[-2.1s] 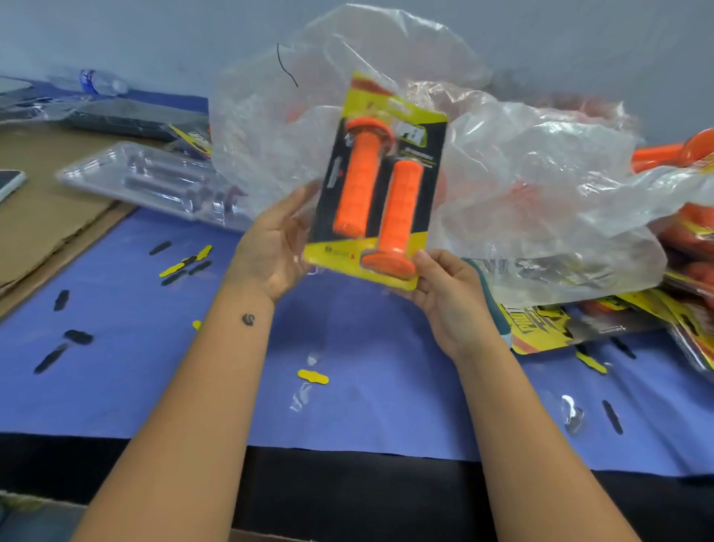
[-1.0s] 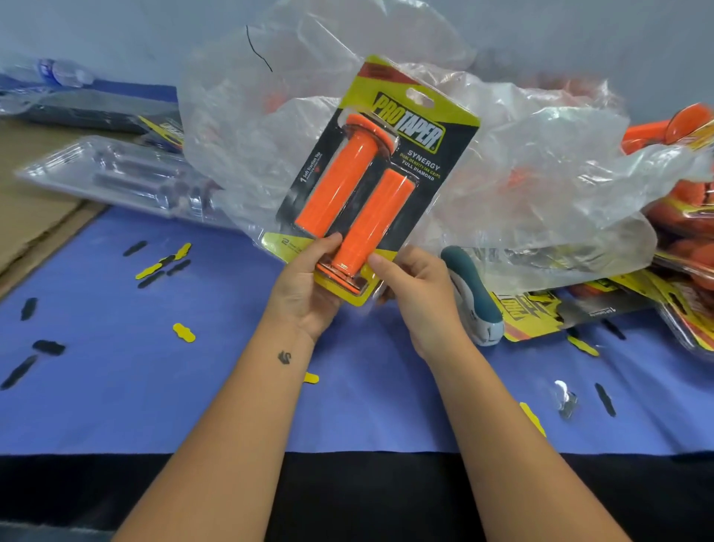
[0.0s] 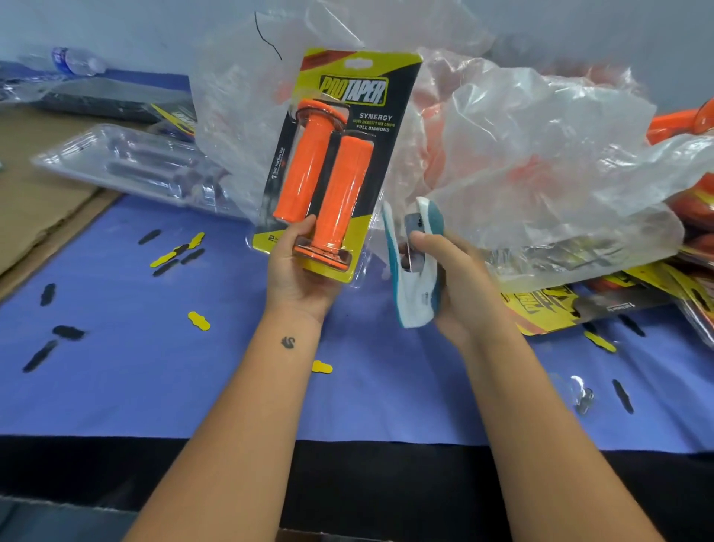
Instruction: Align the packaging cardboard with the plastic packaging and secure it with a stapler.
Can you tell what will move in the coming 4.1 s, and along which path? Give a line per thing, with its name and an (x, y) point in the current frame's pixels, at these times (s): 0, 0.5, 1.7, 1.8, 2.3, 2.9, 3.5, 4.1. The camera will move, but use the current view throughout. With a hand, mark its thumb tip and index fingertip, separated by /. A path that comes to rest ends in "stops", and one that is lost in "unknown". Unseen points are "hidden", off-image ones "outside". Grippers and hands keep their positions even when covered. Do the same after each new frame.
ProTaper blister pack of orange grips: (332, 168) (332, 168) (362, 155) (363, 170) (357, 199) (369, 176) (370, 178) (370, 184)
teal and white stapler: (413, 263) (406, 269) (370, 291) (373, 293) (377, 300) (358, 274) (348, 268) (350, 275)
left hand: (325, 215)/(331, 210) (322, 216)/(329, 212) (321, 215)/(319, 216) (322, 217)/(323, 222) (325, 224)/(320, 226) (294, 193)/(323, 205) (294, 198)/(329, 216) (340, 216)/(327, 221)
right hand: (408, 238)/(394, 238) (428, 231)/(383, 235) (334, 279)/(349, 267) (345, 267)/(347, 263) (349, 263)/(351, 286) (341, 228)/(334, 264) (332, 227)/(329, 262) (330, 226)/(327, 269)

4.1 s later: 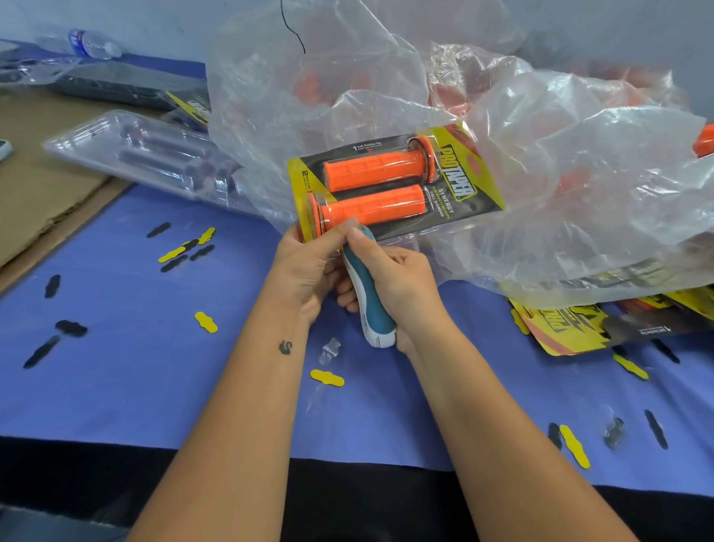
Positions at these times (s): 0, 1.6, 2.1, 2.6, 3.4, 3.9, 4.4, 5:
ProTaper blister pack of orange grips: (393, 187) hidden hidden (354, 206) (371, 207) (387, 187) (392, 185) (383, 186)
teal and white stapler: (369, 286) hidden hidden (467, 244) (428, 257) (368, 296) (370, 281) (353, 264)

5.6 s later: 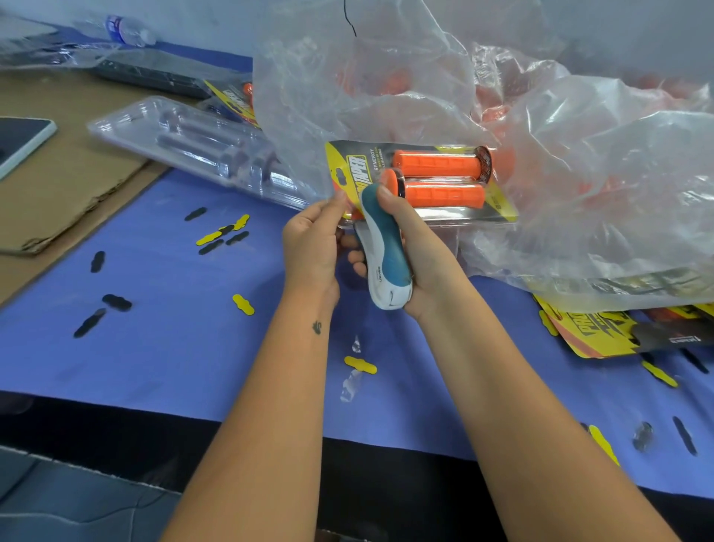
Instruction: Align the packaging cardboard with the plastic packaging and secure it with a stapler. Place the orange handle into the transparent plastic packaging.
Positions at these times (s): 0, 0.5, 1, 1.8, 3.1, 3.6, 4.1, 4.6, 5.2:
ProTaper blister pack of orange grips: (422, 182) (421, 185) (425, 188) (423, 194) (477, 213) outside outside outside hidden
teal and white stapler: (385, 247) (384, 258) (383, 270) (413, 310) hidden (487, 310) stops
clear plastic clamshell package: (212, 152) (212, 152) (212, 152) (212, 152) (212, 152) (212, 152) (212, 152) (212, 152) (233, 142)
left hand: (345, 191)/(352, 214) (344, 195)/(348, 220) (378, 195)/(367, 232) (360, 210)/(365, 211) (370, 219)/(405, 215) outside (681, 214)/(684, 172) (459, 191)/(492, 198) (264, 190)/(268, 156)
right hand: (371, 191)/(344, 216) (372, 206)/(348, 234) (367, 213)/(356, 238) (377, 291)/(377, 286) (518, 207)/(514, 207) outside outside (478, 169)/(472, 134) (358, 218)/(360, 174)

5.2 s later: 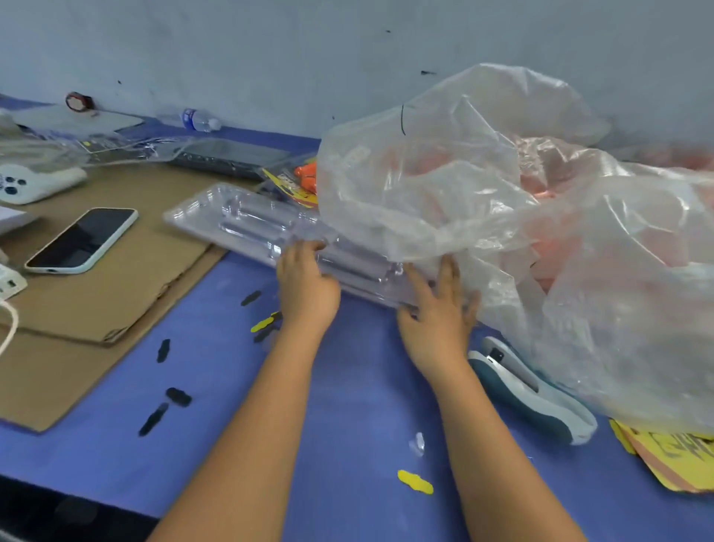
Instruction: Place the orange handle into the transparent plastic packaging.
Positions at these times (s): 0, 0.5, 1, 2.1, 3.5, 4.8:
clear plastic clamshell package: (292, 240) (299, 255) (290, 273) (287, 269) (281, 328) (289, 364)
large translucent plastic bag: (530, 229) (530, 229) (530, 229) (530, 229) (530, 229) (501, 205)
left hand: (316, 278)/(320, 244) (380, 290)/(380, 271) (369, 314)/(374, 285) (373, 284)/(379, 271) (375, 271)/(355, 209) (429, 260)/(422, 265)
right hand: (404, 305)/(406, 261) (419, 303)/(414, 277) (419, 301)/(407, 285) (373, 319)/(382, 306) (483, 279)/(481, 277) (459, 150)/(454, 146)

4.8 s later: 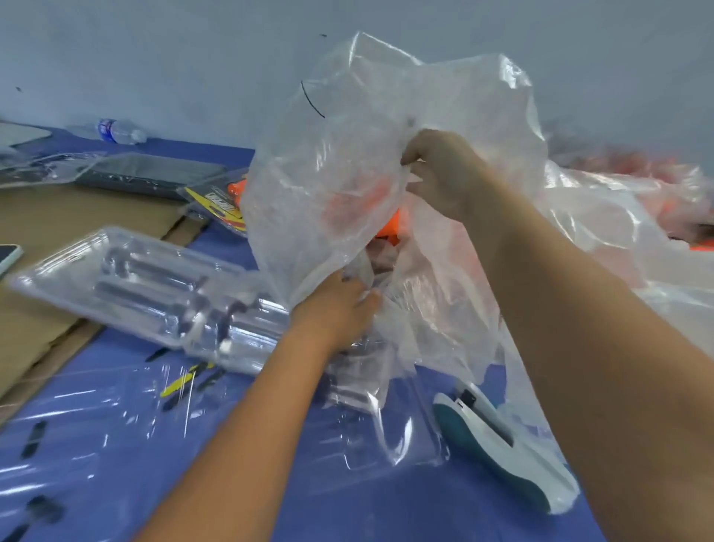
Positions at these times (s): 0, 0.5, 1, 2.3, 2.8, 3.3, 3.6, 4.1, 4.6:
clear plastic clamshell package: (190, 436) (190, 436) (190, 436) (190, 436) (190, 436) (190, 436) (227, 409) (232, 398) (237, 402)
orange handlebar grip: hidden hidden hidden (457, 376) (444, 387) (441, 364) (440, 363) (337, 404) (324, 367)
large translucent plastic bag: (446, 224) (445, 205) (453, 215) (496, 259) stops
left hand: (375, 286)/(370, 290) (371, 287)/(365, 293) (371, 288)/(373, 276) (389, 402)/(395, 351) (412, 367)/(410, 350) (328, 437)/(334, 395) (342, 397)/(331, 347) (199, 355)/(232, 321) (262, 364)/(259, 329)

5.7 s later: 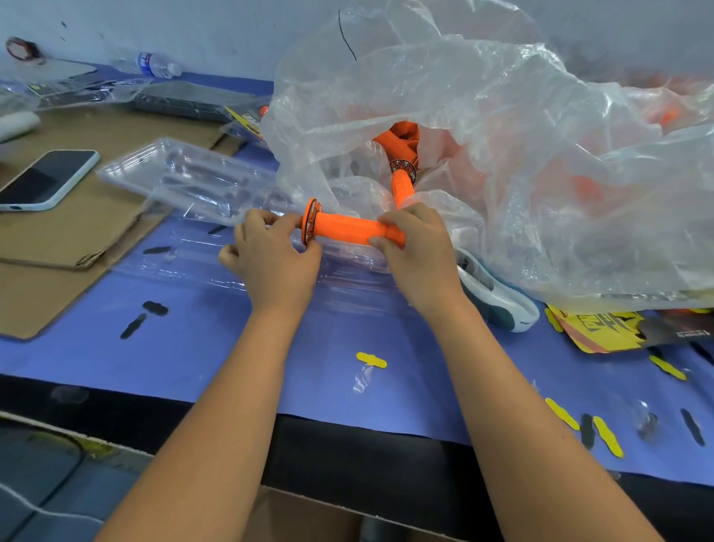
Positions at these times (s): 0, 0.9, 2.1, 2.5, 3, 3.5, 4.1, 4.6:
clear plastic clamshell package: (273, 266) (284, 264) (297, 289) (297, 289) (297, 289) (297, 289) (297, 289) (290, 261)
orange handlebar grip: (353, 229) (366, 233) (363, 271) (363, 271) (363, 271) (363, 271) (363, 271) (368, 241)
orange handlebar grip: hidden hidden (585, 171) (581, 177) (653, 201) (493, 181) (405, 276) (424, 254)
large translucent plastic bag: (491, 151) (491, 151) (499, 126) (495, 139) (484, 140) (502, 151) stops
left hand: (310, 239)/(303, 227) (348, 252)/(355, 217) (548, 181)/(591, 148) (541, 212)/(568, 197) (566, 163)/(573, 160) (458, 162)/(449, 145) (409, 220)/(392, 198) (384, 251)/(387, 238)
right hand: (376, 238)/(381, 222) (387, 234)/(388, 219) (594, 190)/(573, 168) (570, 189)/(568, 182) outside (537, 205)/(547, 196) (399, 224)/(424, 226) (469, 208)/(480, 249)

